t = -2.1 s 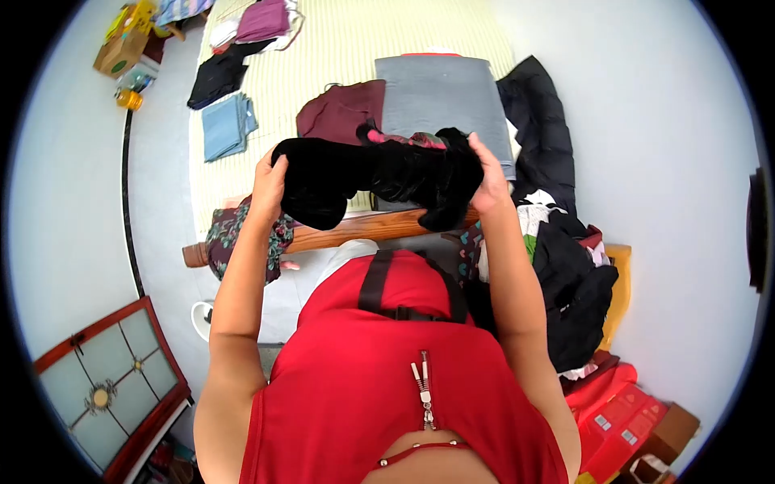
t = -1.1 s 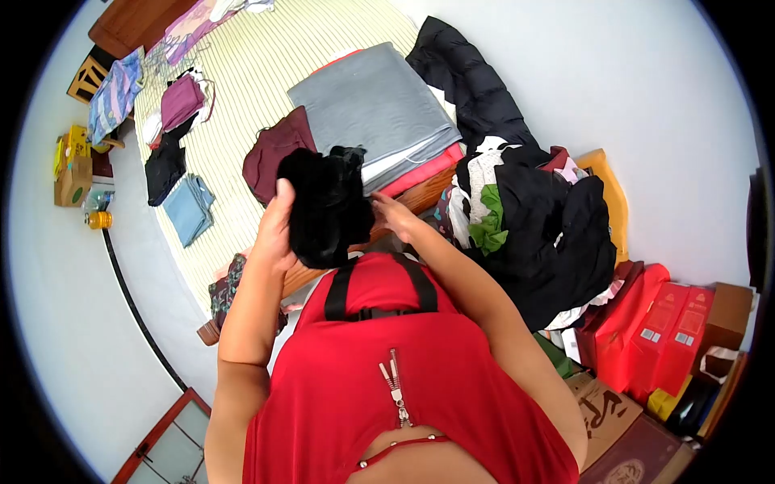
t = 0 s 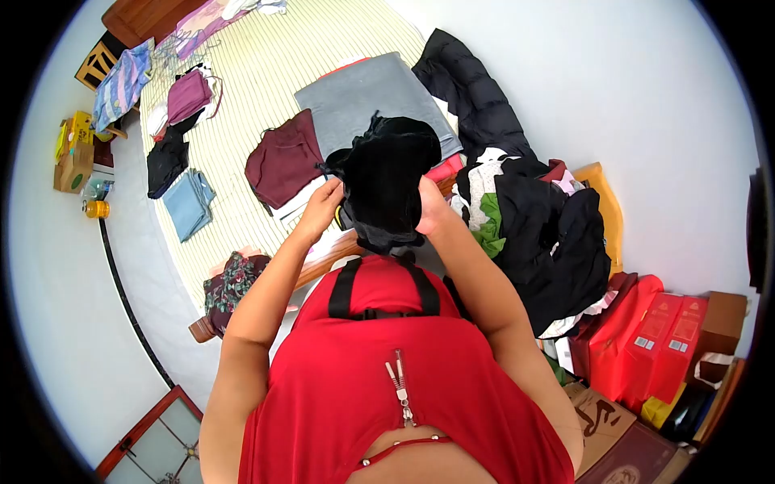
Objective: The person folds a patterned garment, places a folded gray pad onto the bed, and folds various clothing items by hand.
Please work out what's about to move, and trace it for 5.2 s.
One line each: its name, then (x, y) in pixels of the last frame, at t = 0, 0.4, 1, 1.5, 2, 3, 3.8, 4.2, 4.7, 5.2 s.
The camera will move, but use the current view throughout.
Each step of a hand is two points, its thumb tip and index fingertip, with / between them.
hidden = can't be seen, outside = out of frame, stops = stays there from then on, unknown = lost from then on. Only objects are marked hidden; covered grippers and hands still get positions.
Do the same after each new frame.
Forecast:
black velvet garment with pink and green pattern: (383, 179) (383, 190) (356, 159) (386, 186) (351, 167) (362, 191) (371, 192) (383, 188) (365, 197) (375, 192)
left hand: (345, 186)/(352, 181) (345, 181)/(362, 182) (275, 148)/(293, 134) (342, 207)/(356, 194) (316, 129)/(352, 123) (324, 153)/(357, 160) (329, 174)/(341, 197) (337, 183)/(340, 186) (330, 140)/(331, 140) (365, 201)/(365, 168)
right hand: (399, 166)/(375, 167) (426, 147)/(422, 160) (486, 122)/(481, 118) (465, 117)/(458, 111) (411, 170)/(397, 161) (421, 149)/(415, 139) (397, 155)/(413, 167) (426, 157)/(434, 148) (391, 176)/(381, 170) (390, 172)/(378, 165)

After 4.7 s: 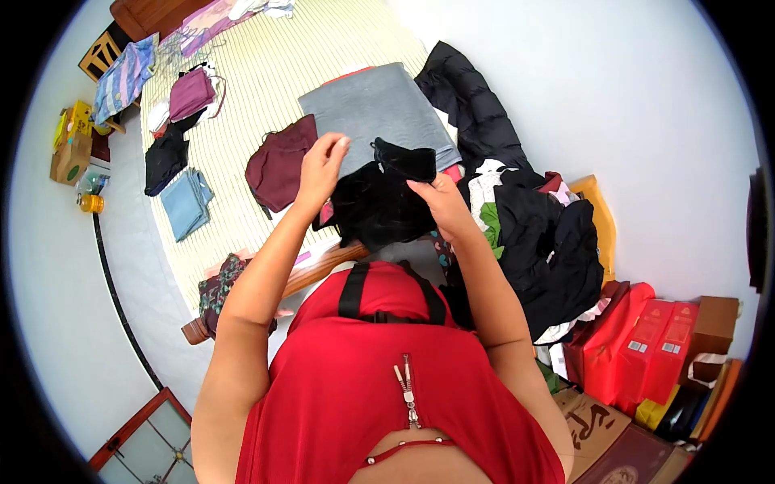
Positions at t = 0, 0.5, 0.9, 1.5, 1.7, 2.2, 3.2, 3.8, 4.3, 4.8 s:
black velvet garment with pink and green pattern: (381, 200) (390, 195) (408, 188) (377, 185) (374, 185) (373, 181) (386, 206) (390, 200) (388, 190) (347, 212)
left hand: (346, 144)/(346, 144) (379, 204)/(379, 173) (384, 193)/(384, 171) (260, 140)/(268, 137) (246, 144)/(255, 142) (276, 141)/(287, 153) (381, 209)/(387, 143) (342, 187)/(344, 175) (362, 202)/(396, 198) (323, 190)/(357, 186)
right hand: (407, 181)/(397, 174) (409, 176)/(397, 169) (422, 170)/(410, 164) (487, 188)/(487, 185) (498, 195)/(496, 196) (472, 160)/(456, 161) (398, 199)/(380, 187) (436, 196)/(424, 179) (446, 126)/(427, 118) (390, 206)/(374, 208)

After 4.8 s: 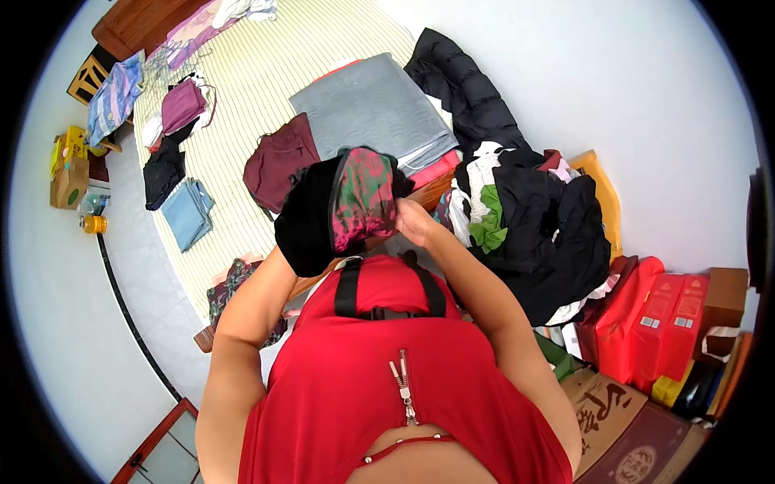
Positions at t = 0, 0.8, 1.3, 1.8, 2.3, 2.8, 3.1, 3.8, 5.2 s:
black velvet garment with pink and green pattern: (343, 206) (352, 194) (343, 192) (287, 197) (250, 217) (205, 248) (195, 291) (226, 306) hidden
left hand: (313, 186)/(348, 178) (315, 175)/(342, 172) (304, 182)/(309, 176) (257, 180)/(261, 173) (223, 206)/(211, 191) (172, 255)/(171, 250) (171, 337)/(170, 332) (250, 318)/(249, 317) (363, 217)/(361, 215)
right hand: (386, 197)/(370, 200) (391, 166)/(379, 156) (400, 153)/(397, 149) (364, 171)/(360, 142) (322, 178)/(323, 172) (239, 221)/(241, 212) (227, 319)/(222, 313) (291, 224)/(291, 224) (530, 222)/(536, 220)

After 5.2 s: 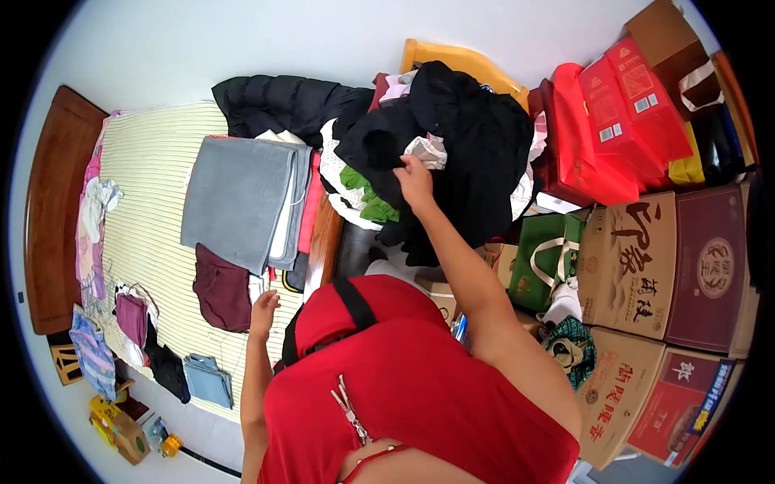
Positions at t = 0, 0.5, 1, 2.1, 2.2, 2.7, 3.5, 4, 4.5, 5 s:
black velvet top with white bows: (385, 151) (353, 204) (290, 205) (237, 248) (235, 247) (240, 240) (319, 184) (305, 196) (289, 221) (278, 257)
left hand: (277, 297)/(277, 294) (338, 241)/(328, 210) (239, 217)/(245, 203) (167, 236)/(173, 231) (168, 236)/(174, 230) (285, 260)/(278, 229) (266, 239)/(286, 237) (250, 248)/(283, 247) (228, 262)/(245, 241) (314, 274)/(322, 257)
right hand: (395, 170)/(402, 160) (307, 191)/(299, 172) (346, 134)/(352, 129) (276, 184)/(265, 186) (272, 185)/(258, 186) (256, 234)/(243, 203) (299, 168)/(288, 145) (295, 167)/(285, 146) (274, 231)/(263, 206) (279, 276)/(253, 255)

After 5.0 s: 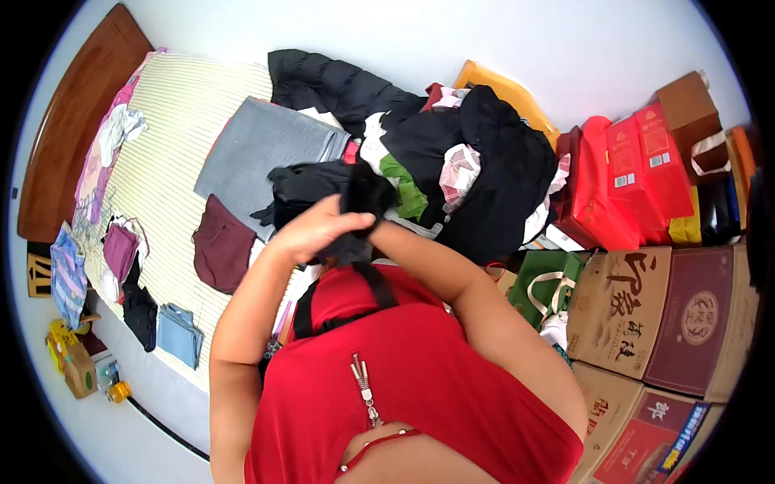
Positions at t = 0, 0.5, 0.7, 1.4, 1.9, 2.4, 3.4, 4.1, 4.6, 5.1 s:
black velvet top with white bows: (327, 203) (353, 177) (357, 179) (340, 197) (314, 200) (276, 207) (264, 203) (312, 221) (293, 209) (271, 194)
left hand: (372, 218)/(376, 210) (340, 218)/(350, 202) (285, 180)/(290, 177) (318, 187)/(324, 174) (220, 166)/(236, 152) (239, 179)/(272, 167) (223, 191)/(244, 176) (298, 211)/(327, 207) (246, 191)/(272, 179) (217, 183)/(241, 168)
right hand: (316, 226)/(298, 198) (328, 174)/(325, 138) (327, 182)/(322, 144) (362, 217)/(353, 181) (356, 216)/(344, 180) (304, 174)/(300, 139) (298, 151)/(299, 144) (306, 238)/(288, 220) (298, 206)/(282, 201) (400, 120)/(393, 115)

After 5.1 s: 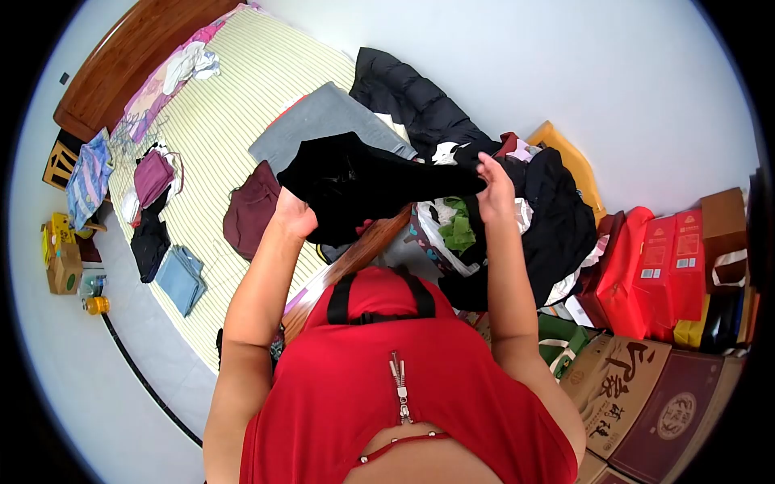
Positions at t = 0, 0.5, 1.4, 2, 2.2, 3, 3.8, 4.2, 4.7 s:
black velvet top with white bows: (354, 185) (344, 195) (330, 206) (270, 197) (282, 198) (325, 218) (378, 229) (368, 219) (333, 185)
left hand: (310, 156)/(340, 151) (336, 160)/(356, 157) (259, 146)/(267, 138) (301, 147)/(297, 132) (323, 165)/(318, 144) (340, 200)/(351, 189) (374, 219)/(381, 145) (340, 187)/(354, 159) (307, 156)/(325, 136)
right hand: (487, 161)/(481, 154) (377, 193)/(369, 150) (394, 207)/(370, 192) (361, 287)/(339, 283) (364, 253)/(347, 249) (387, 197)/(375, 188) (372, 206)/(359, 197) (397, 178)/(387, 169) (372, 184)/(374, 143)

